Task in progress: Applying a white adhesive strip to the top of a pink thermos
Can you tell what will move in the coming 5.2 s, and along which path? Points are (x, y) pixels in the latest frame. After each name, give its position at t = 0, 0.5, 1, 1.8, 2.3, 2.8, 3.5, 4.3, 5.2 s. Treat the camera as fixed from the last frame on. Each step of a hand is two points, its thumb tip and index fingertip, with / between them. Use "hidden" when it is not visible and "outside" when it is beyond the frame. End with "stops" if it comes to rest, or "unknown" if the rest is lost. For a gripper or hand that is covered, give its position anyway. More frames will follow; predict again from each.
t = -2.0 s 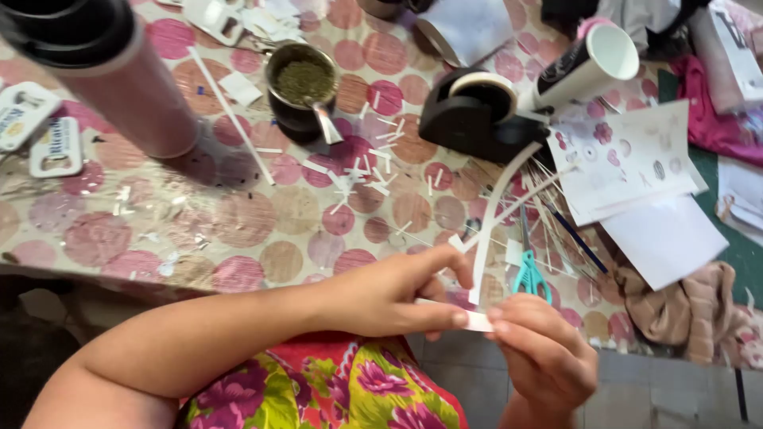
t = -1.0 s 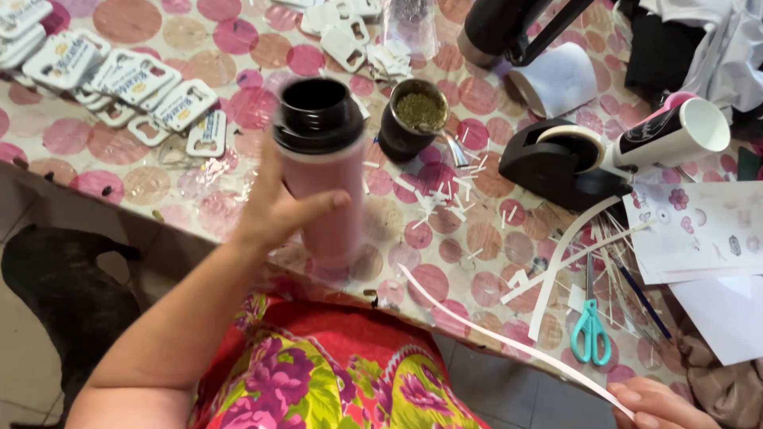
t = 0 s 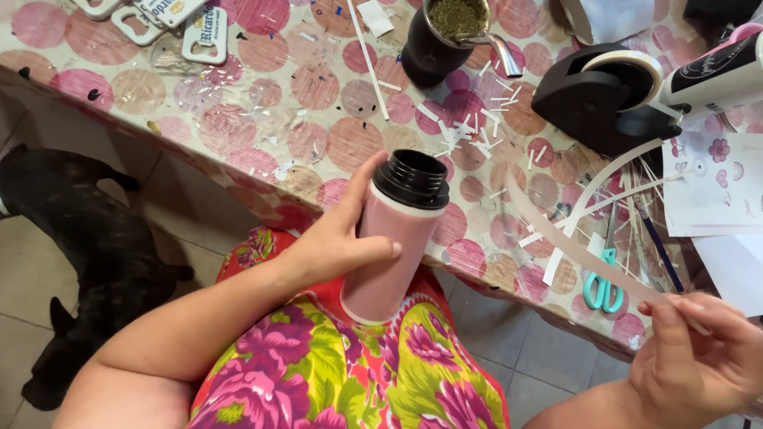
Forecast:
pink thermos with black neck: (392, 238) (406, 239) (414, 238) (416, 237) (416, 236) stops
white adhesive strip: (572, 250) (546, 348) (512, 236) (519, 241) (519, 241) (520, 240) (522, 240) (470, 222) (448, 221)
left hand: (394, 247)/(386, 152) (417, 238)/(404, 149) (401, 199)/(415, 154) (431, 226)/(419, 151) (434, 225)/(419, 151) (435, 225)/(418, 151) (436, 227)/(419, 152) (435, 226)/(419, 157) (427, 229)/(416, 155)
right hand: (661, 297)/(692, 313) (745, 361)/(742, 388) (623, 260)/(642, 265) (619, 266)/(634, 270) (613, 264)/(628, 268) (611, 262)/(626, 267) (608, 257)/(620, 261) (484, 238)/(497, 205) (459, 222)/(467, 210)

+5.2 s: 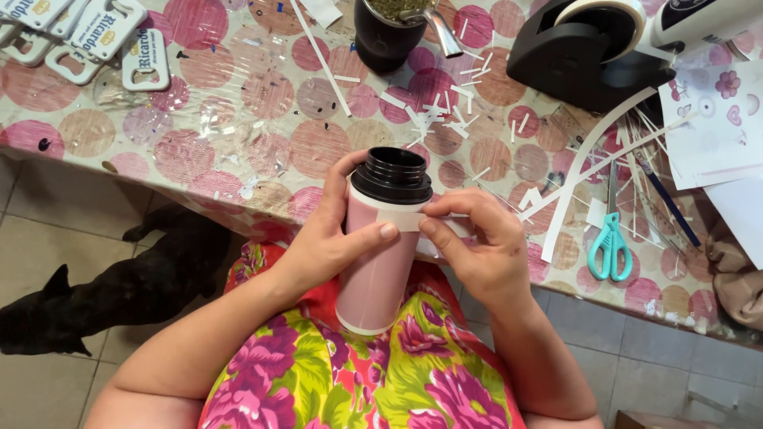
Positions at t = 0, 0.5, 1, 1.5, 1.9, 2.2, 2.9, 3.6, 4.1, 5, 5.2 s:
white adhesive strip: (411, 222) (412, 220) (414, 223) (418, 227) (412, 240) (412, 239) (414, 226) stops
left hand: (389, 233)/(370, 155) (391, 235)/(372, 154) (398, 242)/(374, 153) (398, 246)/(372, 150) (399, 253)/(371, 149) (399, 250)/(370, 150) (404, 239)/(376, 151) (403, 234)/(374, 150) stops
right hand: (422, 221)/(428, 208) (426, 219)/(434, 209) (429, 221)/(439, 211) (421, 239)/(431, 231) (428, 247)/(425, 251) (425, 249)/(428, 246) (431, 223)/(435, 218) stops

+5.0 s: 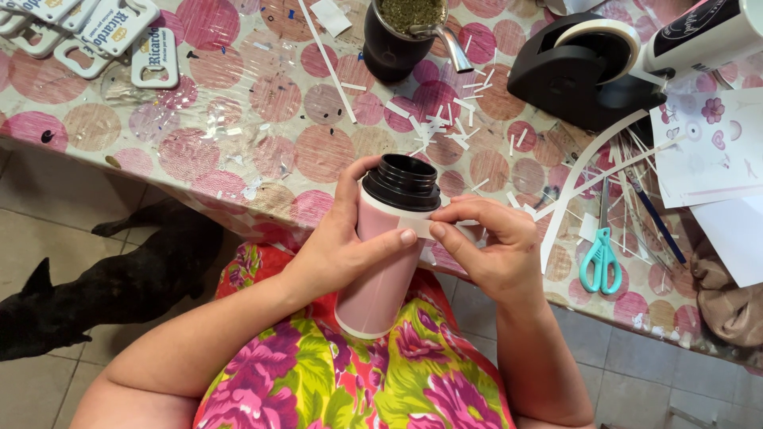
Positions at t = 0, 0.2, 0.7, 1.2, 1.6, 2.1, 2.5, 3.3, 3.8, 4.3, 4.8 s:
pink thermos with black neck: (385, 247) (386, 246) (385, 246) (391, 244) (473, 221) (584, 133) (606, 134) (601, 142) (612, 145) (610, 155) (570, 150)
white adhesive strip: (420, 228) (420, 227) (420, 226) (425, 225) (538, 217) (622, 173) (651, 173) (663, 188) (691, 185) (681, 150) (638, 142)
small piece of tape: hidden hidden hidden hidden hidden hidden hidden (651, 79) (667, 75) (743, 94) (663, 118)
left hand: (409, 235)/(382, 157) (409, 234)/(382, 156) (411, 233)/(382, 157) (415, 232)/(386, 154) (524, 216)/(509, 107) (674, 122)/(657, 31) (689, 123)/(709, 26) (689, 141)/(675, 52) (696, 132)/(675, 48) (666, 144)/(658, 20) (623, 136)/(604, 22)
right hand: (432, 225)/(438, 219) (432, 224)/(436, 220) (433, 223)/(438, 219) (436, 221)/(444, 214) (707, 99)/(706, 89) (665, 74)/(655, 79) (684, 78)/(669, 89) (674, 87)/(672, 95) (683, 79)/(679, 82) (757, 105)/outside (678, 126)/(711, 92)

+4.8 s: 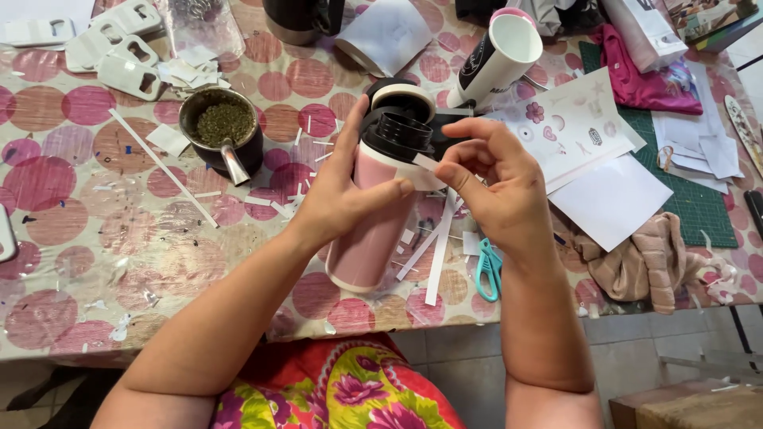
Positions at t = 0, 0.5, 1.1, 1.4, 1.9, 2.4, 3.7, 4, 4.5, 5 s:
pink thermos with black neck: (378, 204) (373, 203) (375, 205) (376, 204) (375, 202) (382, 210) (356, 223) (357, 223) (356, 215) (356, 215)
white adhesive strip: (427, 181) (404, 178) (405, 181) (405, 180) (395, 175) (418, 180) (366, 199) stops
small piece of tape: (426, 162) (402, 174) (405, 176) (405, 176) hidden hidden hidden hidden hidden hidden
left hand: (407, 183)/(364, 97) (403, 184)/(359, 97) (406, 187)/(361, 99) (406, 189)/(362, 99) (403, 187)/(360, 97) (410, 197)/(367, 105) (340, 198)/(366, 142) (339, 198)/(368, 143) (340, 194)/(369, 145) (371, 210)/(343, 123)
right hand: (438, 165)/(448, 134) (414, 176)/(440, 152) (421, 177)/(445, 154) (419, 176)/(443, 152) (402, 175)/(438, 151) (411, 181)/(452, 153) (405, 197)/(416, 196) (400, 192)/(410, 192) stops

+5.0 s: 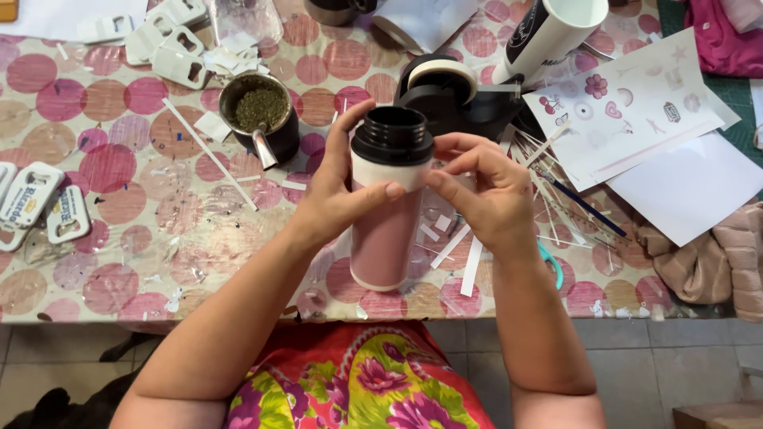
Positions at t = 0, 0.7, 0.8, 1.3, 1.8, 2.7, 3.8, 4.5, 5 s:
pink thermos with black neck: (386, 200) (381, 205) (381, 205) (381, 206) (378, 207) (374, 209) (377, 214) (374, 222) (372, 220)
white adhesive strip: (393, 179) (392, 189) (394, 189) (393, 189) (382, 191) (389, 204) (389, 207) (377, 219) (379, 216)
left hand: (402, 195)/(374, 104) (381, 198)/(369, 105) (385, 202)/(370, 105) (390, 201)/(372, 105) (396, 209)/(374, 109) (371, 204)/(365, 107) (373, 219)/(373, 115) (408, 234)/(379, 133) (393, 224)/(371, 144)
right hand: (428, 176)/(441, 174) (422, 185)/(430, 179) (421, 185)/(430, 178) (419, 186)/(429, 179) (409, 194)/(422, 188) (416, 205)/(424, 197) (416, 200)/(425, 189) (406, 218)/(416, 209) (413, 211)/(419, 201)

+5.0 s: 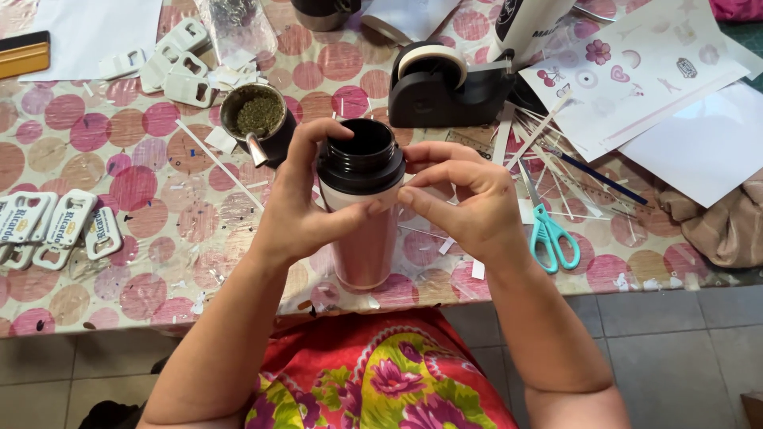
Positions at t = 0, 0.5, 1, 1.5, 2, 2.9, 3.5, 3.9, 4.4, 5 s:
pink thermos with black neck: (361, 206) (361, 206) (392, 204) (384, 213) (379, 219) (376, 231) (353, 261) (342, 289) (322, 316) (308, 318)
white adhesive strip: (367, 201) (366, 201) (393, 209) (415, 212) (398, 216) (386, 236) (375, 266) (346, 289) (323, 314) (309, 317)
left hand: (381, 207)/(350, 132) (380, 209)/(347, 136) (385, 216)/(372, 162) (400, 218)/(380, 182) (372, 226)/(358, 196) (360, 249)/(361, 204) (351, 290)/(312, 281) (324, 338)/(277, 326) (304, 369)/(259, 356) (291, 370)/(249, 357)
right hand: (401, 194)/(406, 184) (400, 195)/(405, 185) (411, 204)/(424, 198) (401, 212)/(415, 210) (413, 211)/(419, 203) (398, 226)/(416, 221) (361, 279)/(386, 273) (359, 305)/(361, 295) (332, 327)/(336, 319) (320, 320)/(323, 314)

